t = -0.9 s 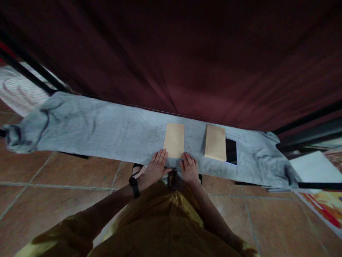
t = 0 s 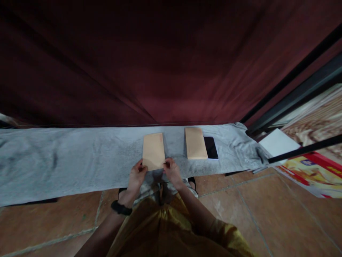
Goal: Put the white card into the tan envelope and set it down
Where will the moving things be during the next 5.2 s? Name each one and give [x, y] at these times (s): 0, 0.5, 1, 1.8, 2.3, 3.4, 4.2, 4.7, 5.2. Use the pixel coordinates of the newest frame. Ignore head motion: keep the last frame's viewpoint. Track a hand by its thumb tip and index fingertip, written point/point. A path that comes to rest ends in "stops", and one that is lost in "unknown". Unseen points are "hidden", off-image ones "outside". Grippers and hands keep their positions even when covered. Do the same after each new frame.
tan envelope: [154, 151] [163, 146] [195, 139] [196, 142] stops
smartphone in a lavender case: [211, 147] [211, 147] [211, 147] [209, 147] [210, 146] [178, 170] [158, 187] [151, 175] [152, 178]
left hand: [148, 167]/[146, 161] [157, 167]/[154, 162] [190, 153]/[187, 150] [188, 155]/[187, 150] [189, 154]/[186, 148] [173, 167]/[177, 171] [154, 180]/[166, 185] [145, 173]/[157, 174] [145, 176]/[157, 175]
right hand: [163, 164]/[164, 163] [171, 160]/[175, 159] [205, 151]/[206, 149] [217, 152]/[215, 151] [215, 147]/[216, 151] [188, 176]/[184, 172] [165, 179]/[167, 179] [162, 179]/[161, 175] [154, 194]/[160, 178]

